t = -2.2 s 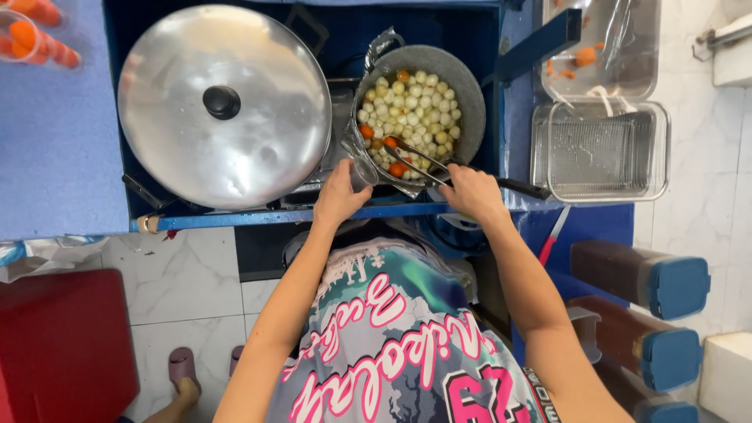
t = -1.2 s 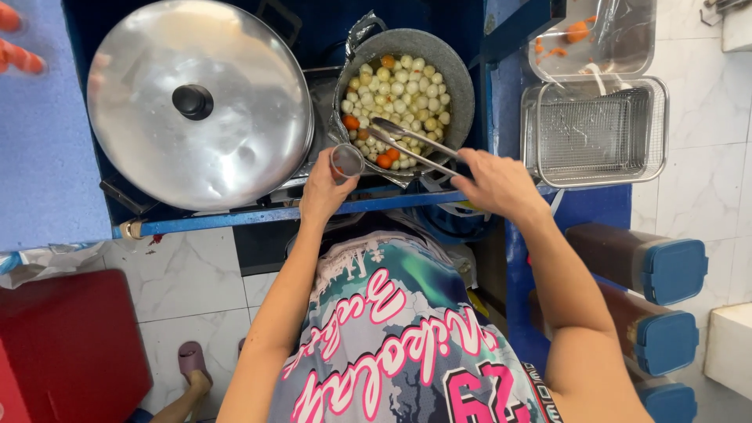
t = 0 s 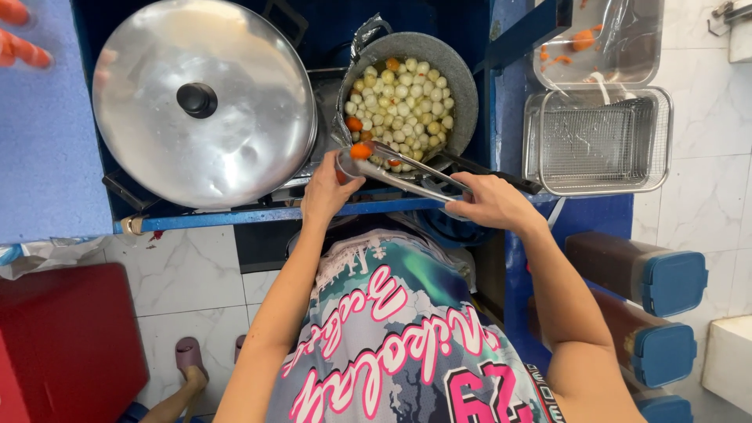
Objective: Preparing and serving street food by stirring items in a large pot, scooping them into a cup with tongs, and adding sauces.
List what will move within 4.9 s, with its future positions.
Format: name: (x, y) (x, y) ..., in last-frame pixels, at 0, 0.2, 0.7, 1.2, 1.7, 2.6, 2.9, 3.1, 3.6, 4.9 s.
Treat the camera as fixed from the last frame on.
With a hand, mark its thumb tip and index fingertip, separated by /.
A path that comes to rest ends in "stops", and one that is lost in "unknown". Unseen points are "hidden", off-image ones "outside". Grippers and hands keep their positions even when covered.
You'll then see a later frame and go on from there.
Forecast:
small clear plastic cup: (349, 165) (347, 164) (348, 164) (345, 166) (340, 165) (324, 169) (221, 169) (51, 163) outside (18, 88)
metal tongs: (411, 174) (429, 154) (428, 159) (407, 148) (398, 136) (418, 130) (429, 138) (414, 163) (388, 175) (577, 169)
orange battered egg: (361, 150) (345, 171) (343, 170) (340, 163) (336, 162) hidden hidden hidden hidden hidden
orange battered egg: (395, 162) (395, 162) (396, 143) (348, 173) (345, 170) hidden hidden hidden hidden hidden
orange battered egg: (354, 123) (354, 123) (354, 123) (354, 123) (363, 116) (334, 172) (250, 165) (108, 151) (15, 89) hidden
left hand: (364, 180)/(341, 156) (361, 178)/(339, 154) (361, 177)/(339, 155) (363, 178)/(336, 156) (359, 174)/(331, 154) (348, 170)/(311, 150) (261, 165)/(204, 152) (109, 149)/(51, 148) outside (327, 202)/(322, 187)
right hand: (447, 200)/(454, 176) (460, 187)/(466, 165) (453, 180)/(460, 164) (440, 182)/(446, 162) (431, 167)/(438, 149) (450, 185)/(464, 159) (449, 179)/(466, 163) (443, 186)/(457, 175) (421, 194)/(442, 188) (574, 222)/(597, 207)

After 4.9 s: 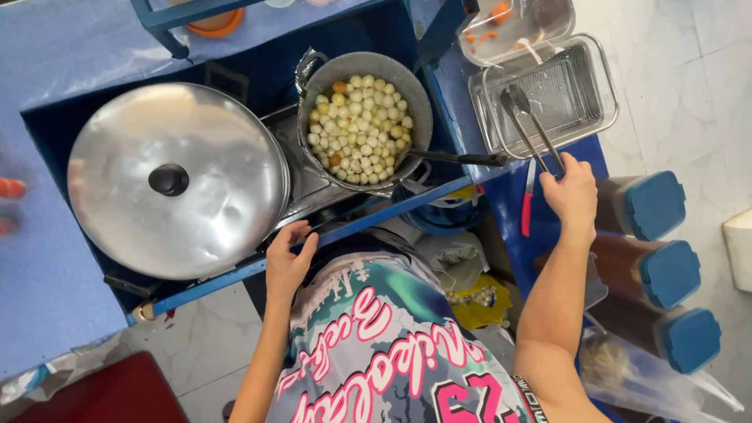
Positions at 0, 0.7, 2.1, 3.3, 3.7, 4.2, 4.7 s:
black-handled metal ladle: (452, 157) (439, 143) (376, 158) (409, 151) (376, 100) (380, 155) (393, 94)
left hand: (315, 235)/(306, 222) (326, 208)/(314, 207) stops
right hand: (549, 177)/(565, 157) (473, 149)/(471, 146) (418, 153)/(400, 147) (449, 147)/(433, 144) (411, 123)/(403, 113) (418, 163)/(409, 158) (421, 120)/(412, 103)

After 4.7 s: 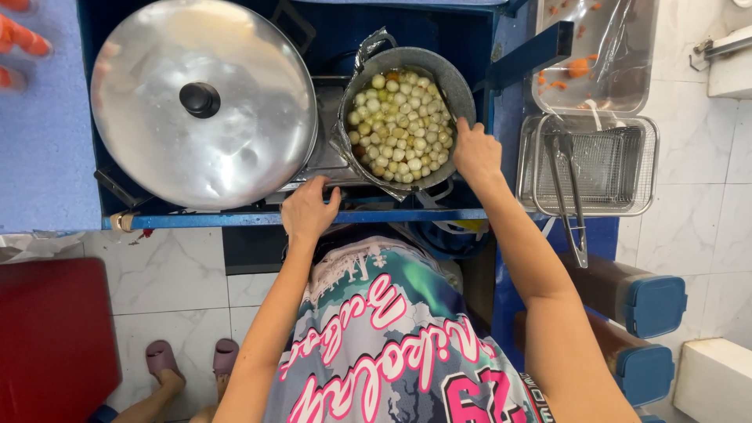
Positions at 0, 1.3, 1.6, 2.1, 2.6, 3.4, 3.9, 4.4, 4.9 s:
black-handled metal ladle: (448, 107) (445, 145) (468, 172) (442, 170) (429, 140) (426, 120) (458, 161) (431, 114) (446, 148)
right hand: (464, 143)/(462, 123) (476, 190)/(471, 170) (504, 208)/(494, 191) (466, 214)/(460, 191) (444, 182)/(442, 164) (459, 165)/(449, 149) (500, 183)/(485, 174) (443, 152)/(442, 144) (476, 186)/(469, 172)

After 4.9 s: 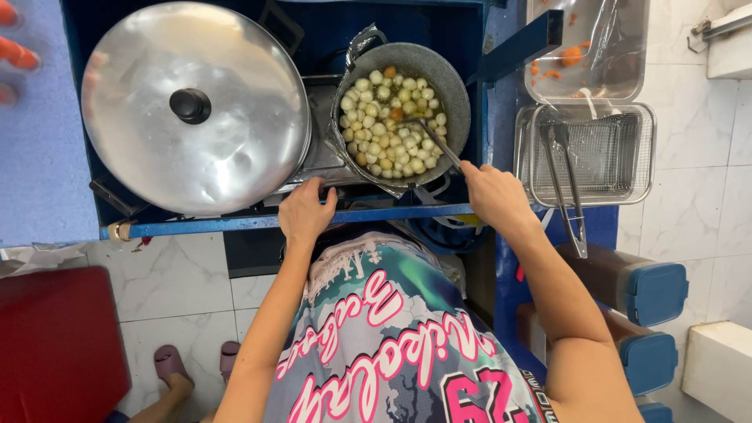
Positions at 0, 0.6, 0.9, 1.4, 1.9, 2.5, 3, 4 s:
black-handled metal ladle: (439, 143) (402, 120) (451, 121) (440, 156) (415, 145) (454, 166) (457, 126) (457, 141)
right hand: (471, 180)/(463, 167) (439, 153)/(425, 144) (487, 153)/(473, 143) (485, 185)/(473, 171) (450, 182)/(444, 167) (489, 195)/(481, 180) (483, 170)/(482, 151) (480, 179)/(474, 166)

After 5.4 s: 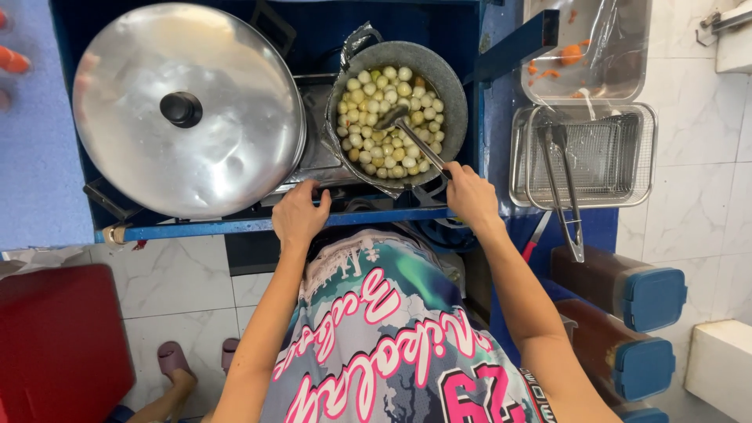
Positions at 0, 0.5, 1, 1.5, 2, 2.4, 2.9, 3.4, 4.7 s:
black-handled metal ladle: (422, 146) (388, 157) (434, 135) (412, 152) (400, 110) (433, 149) (423, 162) (437, 154) (397, 156)
left hand: (327, 193)/(318, 188) (327, 193)/(318, 190) (328, 192)/(319, 189) (328, 193)/(318, 189) (328, 192)/(318, 189) (329, 193)/(321, 190) (333, 202)/(328, 197) stops
right hand: (457, 186)/(448, 171) (437, 174)/(423, 170) (482, 154)/(466, 146) (458, 166)/(443, 160) (422, 152)/(416, 136) (469, 188)/(460, 168) (452, 199)/(446, 184) (454, 197)/(453, 177) (404, 193)/(405, 182)

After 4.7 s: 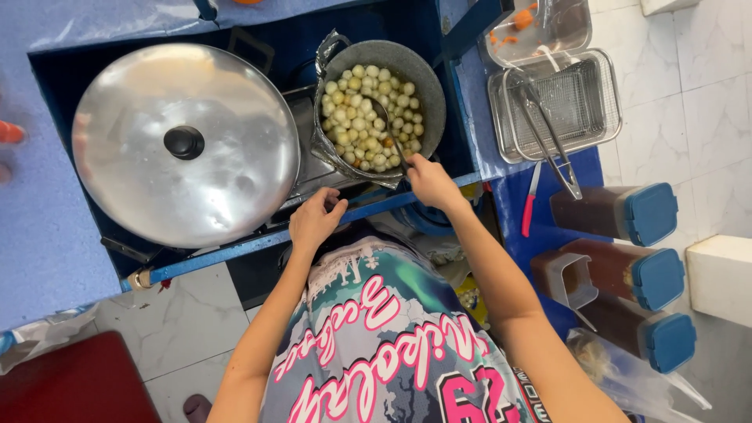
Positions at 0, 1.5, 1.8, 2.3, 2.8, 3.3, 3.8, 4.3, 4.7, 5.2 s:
black-handled metal ladle: (395, 141) (408, 107) (379, 134) (422, 110) (420, 103) (417, 159) (393, 167) (400, 130) (422, 133) (403, 138)
right hand: (409, 172)/(406, 164) (436, 145)/(429, 131) (424, 153)/(411, 145) (464, 134)/(453, 125) (457, 129)/(446, 121) (444, 179)/(436, 171) (421, 185)/(416, 180) (421, 160)/(418, 150) (444, 166)/(443, 154) (428, 173)/(422, 160)

